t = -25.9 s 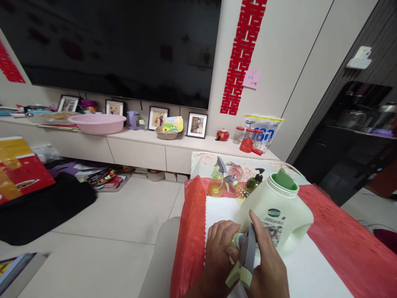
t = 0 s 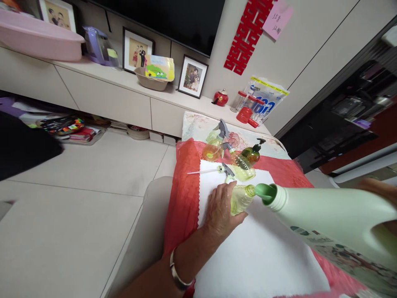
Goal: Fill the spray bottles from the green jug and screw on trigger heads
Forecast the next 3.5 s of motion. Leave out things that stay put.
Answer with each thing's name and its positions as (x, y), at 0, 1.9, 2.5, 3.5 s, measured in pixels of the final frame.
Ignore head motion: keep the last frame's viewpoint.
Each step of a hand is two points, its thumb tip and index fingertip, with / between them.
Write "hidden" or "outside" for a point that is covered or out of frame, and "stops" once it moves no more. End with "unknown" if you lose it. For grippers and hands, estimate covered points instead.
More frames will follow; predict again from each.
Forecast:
pale green detergent jug: hidden hidden (316, 197) (284, 188)
yellow-green spray bottle: (241, 199) (239, 197) (231, 192) (228, 191)
left hand: (242, 212)/(236, 183) (238, 212)/(231, 179) (231, 204)/(226, 180) (236, 205)/(221, 176)

